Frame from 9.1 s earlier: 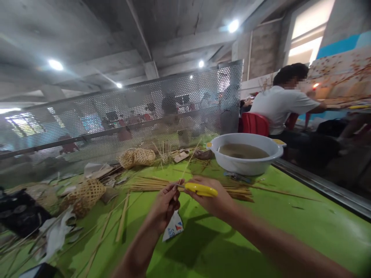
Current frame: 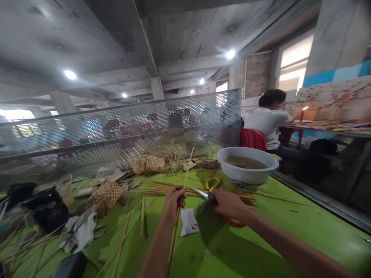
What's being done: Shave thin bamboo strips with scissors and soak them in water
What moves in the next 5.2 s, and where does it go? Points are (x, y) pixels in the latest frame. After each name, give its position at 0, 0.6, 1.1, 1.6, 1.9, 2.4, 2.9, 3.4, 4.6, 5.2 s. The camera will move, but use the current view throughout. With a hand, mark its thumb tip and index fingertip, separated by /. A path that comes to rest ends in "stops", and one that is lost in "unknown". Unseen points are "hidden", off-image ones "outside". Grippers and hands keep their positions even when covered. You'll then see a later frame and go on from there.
scissors with one yellow and one red handle: (211, 198) (214, 194) (219, 189) (217, 179) (217, 174) (210, 185) (206, 188) (202, 192) (210, 183) (210, 183)
long thin bamboo strip: (183, 193) (181, 188) (185, 190) (188, 187) (192, 187) stops
left hand: (185, 190)/(184, 189) (182, 186)/(182, 181) (187, 189)/(187, 186) (189, 188)/(189, 183) (193, 190)/(194, 184) (194, 191)/(195, 187) (193, 190)/(194, 187) (193, 190)/(193, 188) (195, 193)/(195, 185) (195, 191)/(195, 184)
right hand: (221, 208)/(216, 202) (218, 194)/(220, 197) (216, 184)/(216, 188) unknown

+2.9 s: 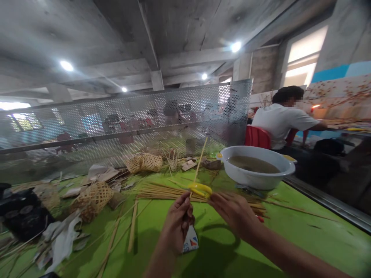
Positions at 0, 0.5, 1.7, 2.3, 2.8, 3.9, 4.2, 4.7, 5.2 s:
scissors with one yellow and one red handle: (209, 196) (203, 201) (213, 190) (213, 190) (213, 189) (214, 187) (217, 181) (214, 187) (216, 182)
right hand: (212, 200)/(208, 198) (208, 204)/(205, 206) (214, 196)/(211, 193) (215, 195)/(213, 194) (214, 195)/(212, 195) (217, 190)/(216, 190) (220, 187)/(218, 187) (216, 191)/(216, 192) (218, 189)/(217, 191)

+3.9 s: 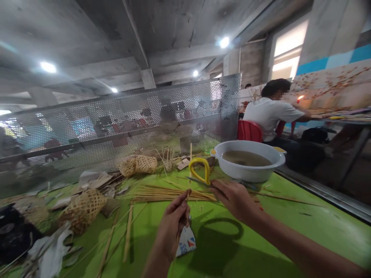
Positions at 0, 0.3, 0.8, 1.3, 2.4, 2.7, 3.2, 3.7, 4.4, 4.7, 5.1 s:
scissors with one yellow and one red handle: (208, 185) (211, 179) (209, 185) (210, 181) (204, 195) (201, 199) (211, 189) (215, 178) (202, 197) (208, 187) (209, 184)
long thin bamboo strip: (188, 197) (187, 196) (186, 196) (189, 195) (184, 197) (184, 197) (203, 203) (189, 195) stops
left hand: (189, 202)/(189, 192) (187, 200)/(188, 191) (187, 200)/(188, 191) (189, 201)/(190, 191) (186, 203)/(187, 195) (188, 202)/(187, 195) (201, 210)/(201, 204) (192, 203)/(191, 191) (189, 203)/(190, 195) stops
right hand: (212, 188)/(211, 188) (214, 185)/(212, 185) (210, 190)/(210, 191) (212, 187)/(212, 189) (206, 199)/(205, 198) (205, 200)/(204, 200) (208, 190)/(208, 194) (213, 182)/(214, 185) (206, 200)/(202, 198) (210, 193)/(208, 193) (210, 192)/(209, 194)

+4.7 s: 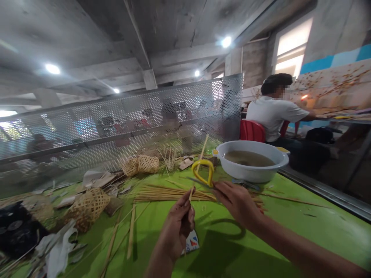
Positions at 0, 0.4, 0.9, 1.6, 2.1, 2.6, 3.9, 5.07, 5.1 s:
scissors with one yellow and one red handle: (211, 187) (212, 183) (206, 195) (207, 190) (209, 188) (213, 182) (209, 188) stops

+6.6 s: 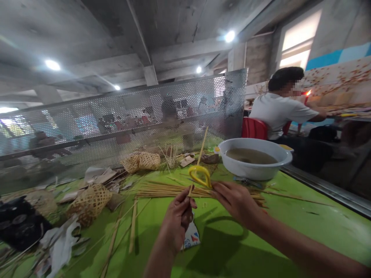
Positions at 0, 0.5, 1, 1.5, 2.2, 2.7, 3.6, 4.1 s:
scissors with one yellow and one red handle: (210, 188) (204, 197) (206, 195) (208, 193) (214, 187) (218, 182) (207, 192) (204, 197)
long thin bamboo strip: (191, 191) (191, 189) (192, 189) (191, 190) (204, 192) (207, 190) (192, 189) (191, 187)
left hand: (193, 198)/(193, 189) (193, 199)/(193, 193) (193, 200)/(193, 191) (193, 196)/(193, 188) (201, 201)/(200, 204) (203, 204)/(199, 208) (193, 198)/(192, 192) (193, 199)/(193, 194)
right hand: (213, 193)/(210, 193) (210, 199)/(208, 202) (211, 196)/(208, 196) (212, 193)/(210, 194) (212, 187)/(213, 191) (214, 182)/(217, 186) (211, 194)/(207, 192) (210, 198)/(205, 197)

